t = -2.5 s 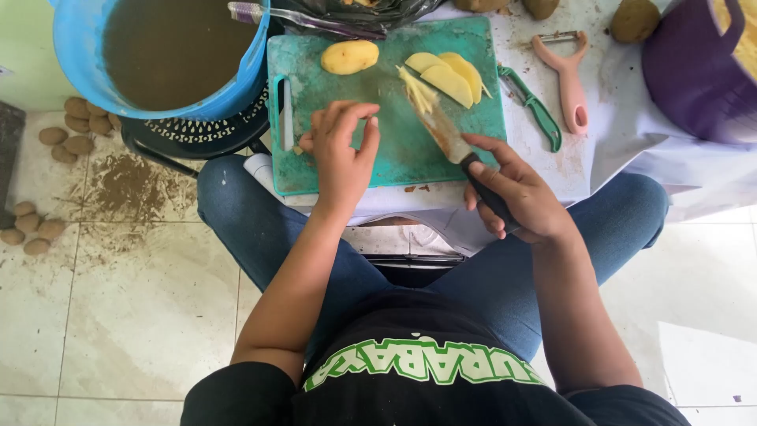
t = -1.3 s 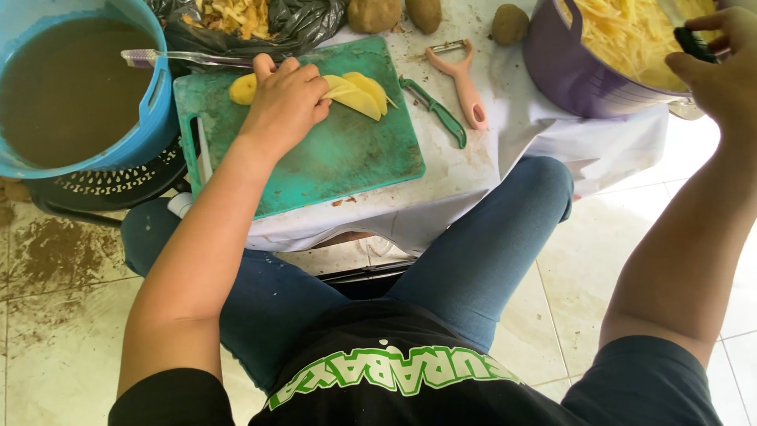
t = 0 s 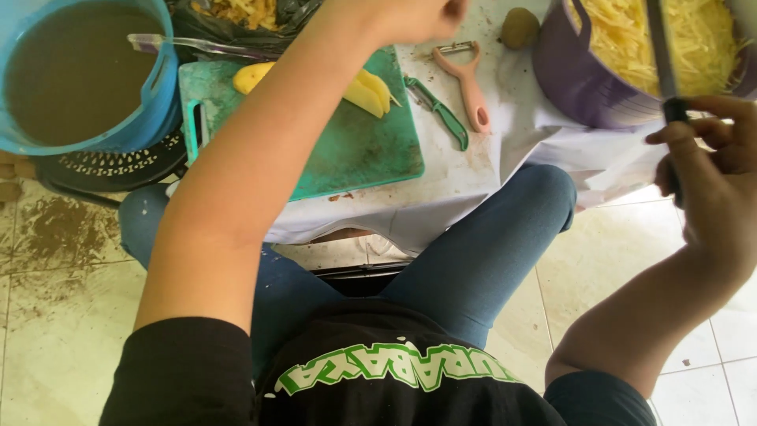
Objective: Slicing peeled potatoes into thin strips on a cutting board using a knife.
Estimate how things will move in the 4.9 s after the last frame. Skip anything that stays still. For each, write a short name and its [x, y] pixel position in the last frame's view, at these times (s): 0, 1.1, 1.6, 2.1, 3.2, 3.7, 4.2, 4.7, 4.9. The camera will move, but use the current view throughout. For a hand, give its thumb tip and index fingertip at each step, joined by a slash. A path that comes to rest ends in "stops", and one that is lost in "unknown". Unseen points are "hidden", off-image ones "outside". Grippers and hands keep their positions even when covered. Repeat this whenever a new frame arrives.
black-handled kitchen knife: [669, 92] [606, 128] [710, 144] [626, 145] [394, 180] [368, 183] [346, 164] [356, 172] [366, 173]
flat potato slice: [364, 98] [364, 98] [364, 98] [364, 98] [322, 151] [321, 148] [330, 155] [325, 152] [329, 149]
single thin potato strip: [395, 99] [502, 8] hidden hidden hidden hidden hidden hidden hidden
left hand: [452, 18]/[455, 15] [493, 21]/[490, 12] unknown
right hand: [677, 128]/[698, 98] [612, 166]/[625, 142] [700, 179]/[718, 170] [613, 185]/[636, 161] [412, 209]/[408, 179] [380, 210]/[378, 184] [358, 194]/[348, 158] [380, 213]/[371, 176] [387, 212]/[378, 177]

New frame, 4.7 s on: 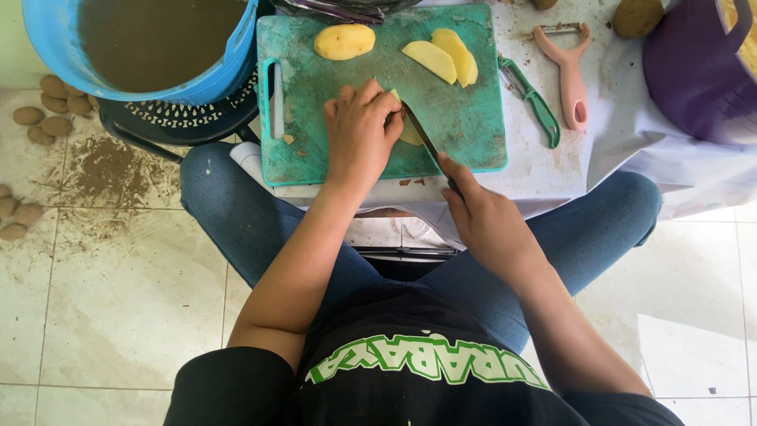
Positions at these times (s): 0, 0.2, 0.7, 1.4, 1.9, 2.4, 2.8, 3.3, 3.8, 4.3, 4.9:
black-handled kitchen knife: [431, 149] [442, 152] [426, 131] [440, 154] [425, 135] [442, 161] [428, 137] [416, 124] [439, 139] [460, 153] [430, 139]
right hand: [450, 195]/[445, 155] [458, 195]/[453, 157] [441, 171]/[437, 131] [454, 193]/[451, 155] [439, 173]/[434, 134] [457, 203]/[453, 164] [443, 177]/[437, 135] [432, 166]/[426, 125] [453, 180]/[450, 141] [471, 186]/[469, 152] [438, 171]/[432, 135]

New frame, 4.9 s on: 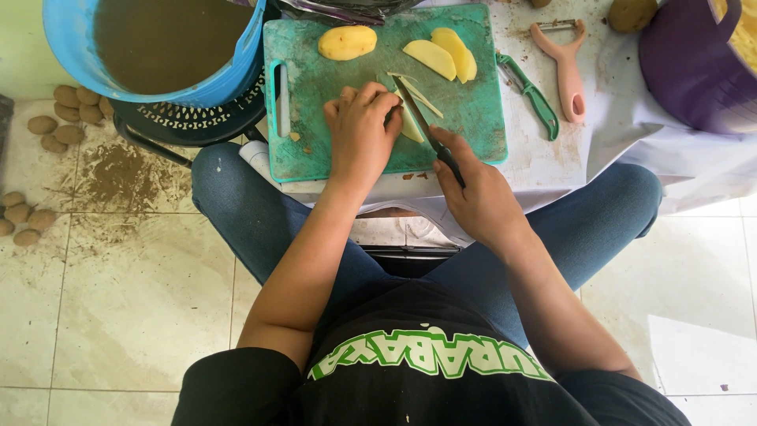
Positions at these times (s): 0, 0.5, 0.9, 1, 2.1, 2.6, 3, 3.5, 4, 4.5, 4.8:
black-handled kitchen knife: [429, 134] [413, 116] [436, 149] [434, 132] [431, 142] [420, 130] [436, 158] [424, 132] [424, 139] [433, 130] [418, 125]
right hand: [438, 165]/[432, 129] [429, 154]/[420, 120] [452, 184]/[444, 151] [449, 166]/[442, 132] [445, 178]/[438, 142] [435, 168]/[425, 132] [450, 199]/[443, 163] [435, 168]/[429, 135] [438, 176]/[430, 141] [443, 163]/[437, 128] [432, 161]/[421, 127]

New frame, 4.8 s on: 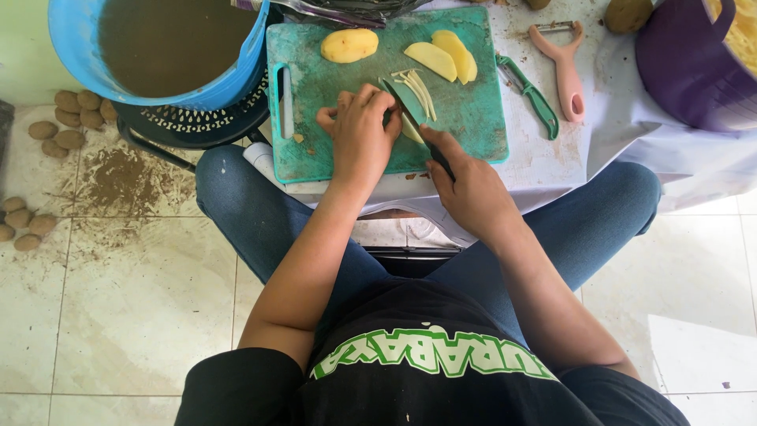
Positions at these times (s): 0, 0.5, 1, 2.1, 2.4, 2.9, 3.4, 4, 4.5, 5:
black-handled kitchen knife: [418, 128] [436, 159] [424, 138] [440, 147] [436, 140] [416, 127] [447, 138] [415, 126] [429, 129] [418, 139]
right hand: [431, 164]/[421, 130] [449, 193]/[443, 160] [436, 174]/[429, 141] [455, 180]/[448, 148] [448, 175]/[443, 142] [436, 165]/[424, 134] [454, 172]/[448, 138] [434, 163]/[421, 132] [443, 166]/[434, 133] [434, 172]/[425, 138]

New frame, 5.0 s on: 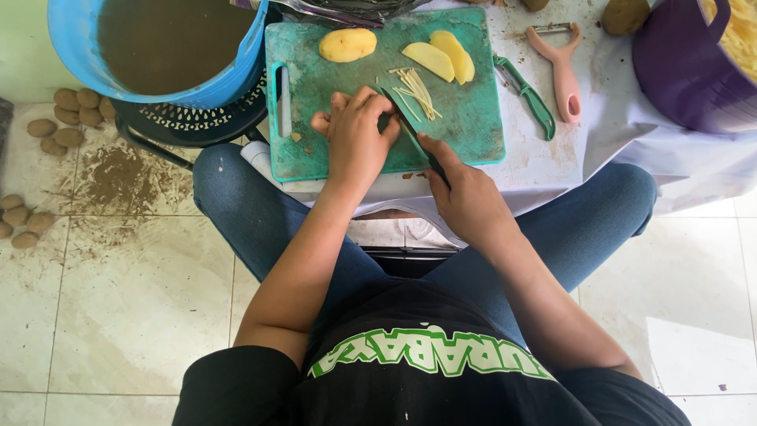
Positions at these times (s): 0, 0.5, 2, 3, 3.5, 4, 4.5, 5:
black-handled kitchen knife: [415, 137] [429, 152] [413, 133] [411, 134] [422, 155] [444, 138] [479, 148] [461, 143]
left hand: [396, 121]/[389, 116] [396, 124]/[392, 121] [397, 126]/[391, 122] [394, 124]/[389, 122] [381, 93]/[382, 94] [405, 120]/[410, 115] [410, 126]/[412, 102] [393, 113]/[394, 78]
right hand: [431, 170]/[422, 137] [442, 185]/[436, 150] [429, 173]/[420, 137] [427, 173]/[419, 136] [434, 179]/[425, 146] [458, 170]/[451, 145] [511, 159]/[491, 141] [494, 152]/[470, 141]

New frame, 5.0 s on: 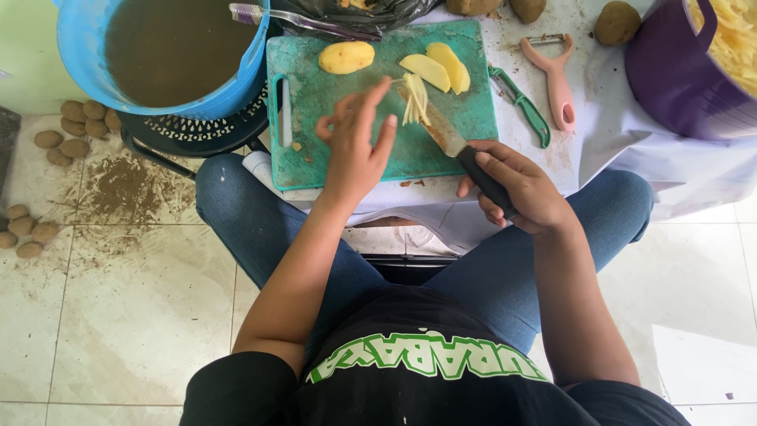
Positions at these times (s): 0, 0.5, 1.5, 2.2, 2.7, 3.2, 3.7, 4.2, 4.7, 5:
black-handled kitchen knife: [457, 147] outside outside outside [461, 107] [472, 118] [474, 102] outside outside [569, 57]
single thin potato strip: hidden [394, 81] [394, 81] [394, 81] [394, 81] [394, 81] [411, 42] hidden hidden hidden
left hand: [389, 118]/[389, 83] [377, 114]/[368, 83] [377, 115]/[371, 89] [370, 108]/[366, 86] [363, 114]/[361, 92] [367, 121]/[363, 94] stops
right hand: [489, 156]/[465, 145] outside outside [715, 37]/[713, 46] [487, 136]/[486, 109] [500, 139]/[495, 126] [511, 122]/[500, 107] outside outside [610, 99]/[604, 57]

